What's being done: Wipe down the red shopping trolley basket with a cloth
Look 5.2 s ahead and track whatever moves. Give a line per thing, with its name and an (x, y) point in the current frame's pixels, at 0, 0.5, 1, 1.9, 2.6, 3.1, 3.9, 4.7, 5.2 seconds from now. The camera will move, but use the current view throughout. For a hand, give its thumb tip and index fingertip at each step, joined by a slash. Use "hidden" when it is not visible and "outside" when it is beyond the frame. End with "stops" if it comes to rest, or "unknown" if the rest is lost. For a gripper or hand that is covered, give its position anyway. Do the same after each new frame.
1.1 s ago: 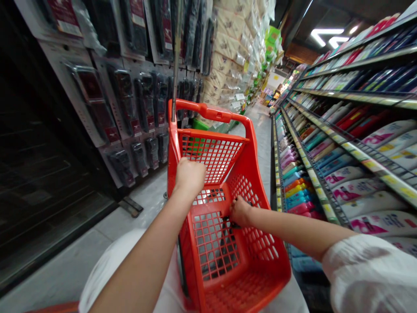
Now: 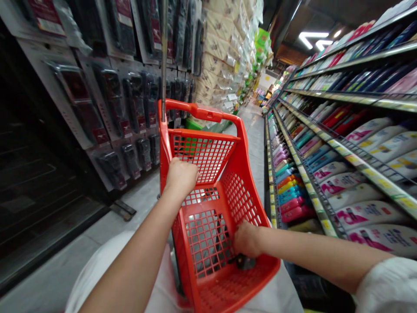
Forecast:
red shopping trolley: (210, 198) (210, 197) (210, 197) (211, 195) (208, 199) (209, 198) (210, 188) (211, 181) (209, 173)
yellow and grey cloth: (242, 259) (236, 172) (243, 248) (227, 205) (237, 165) (240, 215) (242, 195) (232, 162) (238, 152)
left hand: (199, 173)/(191, 177) (197, 170)/(190, 177) (199, 171)/(190, 176) (198, 171)/(192, 178) (195, 171)/(190, 178) (198, 172)/(189, 176) (199, 162)/(189, 162) (256, 212)/(246, 201) unknown
right hand: (245, 250)/(242, 249) (235, 174)/(237, 175) (244, 241)/(244, 240) (224, 217)/(223, 214) (234, 175)/(236, 176) (240, 214)/(241, 215) (246, 196)/(240, 194) (238, 167)/(232, 162) (243, 158)/(240, 152)

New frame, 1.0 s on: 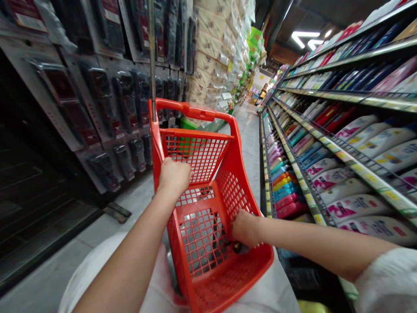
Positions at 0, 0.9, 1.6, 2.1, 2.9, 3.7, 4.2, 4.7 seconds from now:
red shopping trolley: (205, 197) (205, 194) (203, 198) (203, 197) (204, 187) (205, 181) (203, 173) (211, 166)
yellow and grey cloth: (238, 245) (222, 204) (231, 164) (234, 213) (236, 193) (226, 161) (232, 151) (243, 147)
left hand: (192, 171)/(184, 176) (191, 171)/(185, 178) (188, 171)/(183, 178) (191, 171)/(183, 176) (193, 161)/(183, 162) (250, 209)/(240, 199) unknown
right hand: (239, 238)/(239, 237) (220, 216)/(219, 213) (228, 174)/(230, 175) (234, 212)/(236, 213) (240, 194)/(234, 192) (232, 166)/(226, 161) (237, 157)/(234, 150) (248, 151)/(243, 146)

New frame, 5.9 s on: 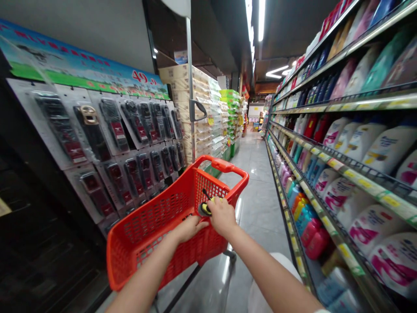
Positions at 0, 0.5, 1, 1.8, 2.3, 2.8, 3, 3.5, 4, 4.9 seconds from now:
red shopping trolley: (186, 217) (183, 214) (186, 215) (198, 209) (199, 207) (204, 204) (201, 204) stops
yellow and grey cloth: (206, 209) (237, 169) (246, 169) (243, 189) (232, 192) (250, 187) (245, 187) (240, 185) (224, 197) (243, 187)
left hand: (210, 223)/(203, 228) (203, 223)/(195, 232) (204, 218)/(195, 230) (214, 210)/(210, 223) (216, 204)/(217, 217) (223, 203)/(223, 214) (222, 205)/(219, 218) (218, 200)/(219, 213) (213, 193)/(222, 206) (213, 193)/(220, 211)
right hand: (213, 210)/(210, 206) (240, 173)/(235, 167) (242, 169)/(243, 168) (241, 195)/(244, 185) (236, 200)/(230, 191) (247, 191)/(252, 182) (242, 194)/(246, 183) (235, 192)/(237, 181) (226, 204)/(221, 193) (243, 193)/(239, 185)

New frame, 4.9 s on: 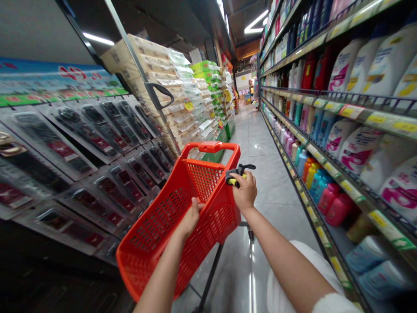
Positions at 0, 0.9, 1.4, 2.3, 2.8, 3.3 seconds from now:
yellow and grey cloth: (235, 177) (209, 214) (230, 183) (222, 197) (227, 200) (230, 163)
left hand: (196, 198)/(214, 213) (190, 193)/(215, 210) (208, 198)/(215, 205) stops
right hand: (236, 184)/(229, 175) (214, 220)/(206, 206) (233, 188)/(227, 178) (219, 198)/(219, 188) (230, 204)/(224, 197) (230, 174)/(230, 162)

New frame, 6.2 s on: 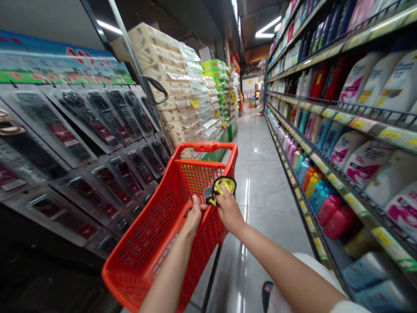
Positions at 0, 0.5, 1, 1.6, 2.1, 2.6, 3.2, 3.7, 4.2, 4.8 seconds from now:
red shopping trolley: (180, 217) (180, 215) (183, 213) (184, 211) (183, 209) (187, 208) stops
yellow and grey cloth: (221, 190) (209, 215) (220, 193) (227, 181) (219, 204) (231, 214) (224, 217) (218, 220) (212, 221) (224, 199)
left hand: (197, 194)/(219, 206) (187, 205)/(202, 206) (196, 206)/(213, 205) (207, 212)/(211, 202) (207, 211)/(210, 202) (207, 211)/(210, 203) (211, 203)/(211, 196) (210, 198)/(213, 193) (210, 198)/(212, 193) (212, 203)/(212, 196)
right hand: (224, 198)/(212, 190) (217, 226)/(203, 221) (220, 203)/(217, 191) (229, 187)/(226, 177) (219, 212)/(217, 198) (234, 209)/(231, 203) unknown

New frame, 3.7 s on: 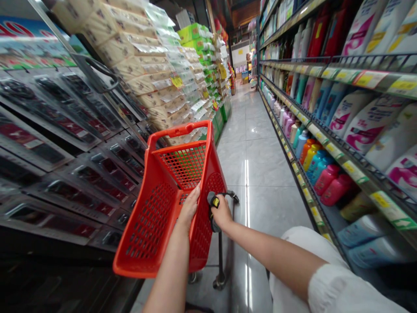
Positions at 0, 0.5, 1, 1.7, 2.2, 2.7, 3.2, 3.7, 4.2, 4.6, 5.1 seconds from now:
yellow and grey cloth: (214, 206) (207, 208) (219, 185) (222, 183) (217, 185) (212, 186) (200, 200) (200, 202) (198, 214) (201, 213) (201, 245)
left hand: (201, 187)/(205, 180) (201, 187)/(204, 181) (203, 192)/(204, 184) (203, 191)/(206, 184) (204, 187)/(206, 181) (203, 186)/(207, 180) (198, 193)/(209, 193) (187, 192)/(205, 188) (183, 192)/(203, 187) stops
right hand: (214, 206)/(213, 197) (209, 218)/(206, 207) (219, 190)/(218, 181) (222, 182)/(221, 177) unknown

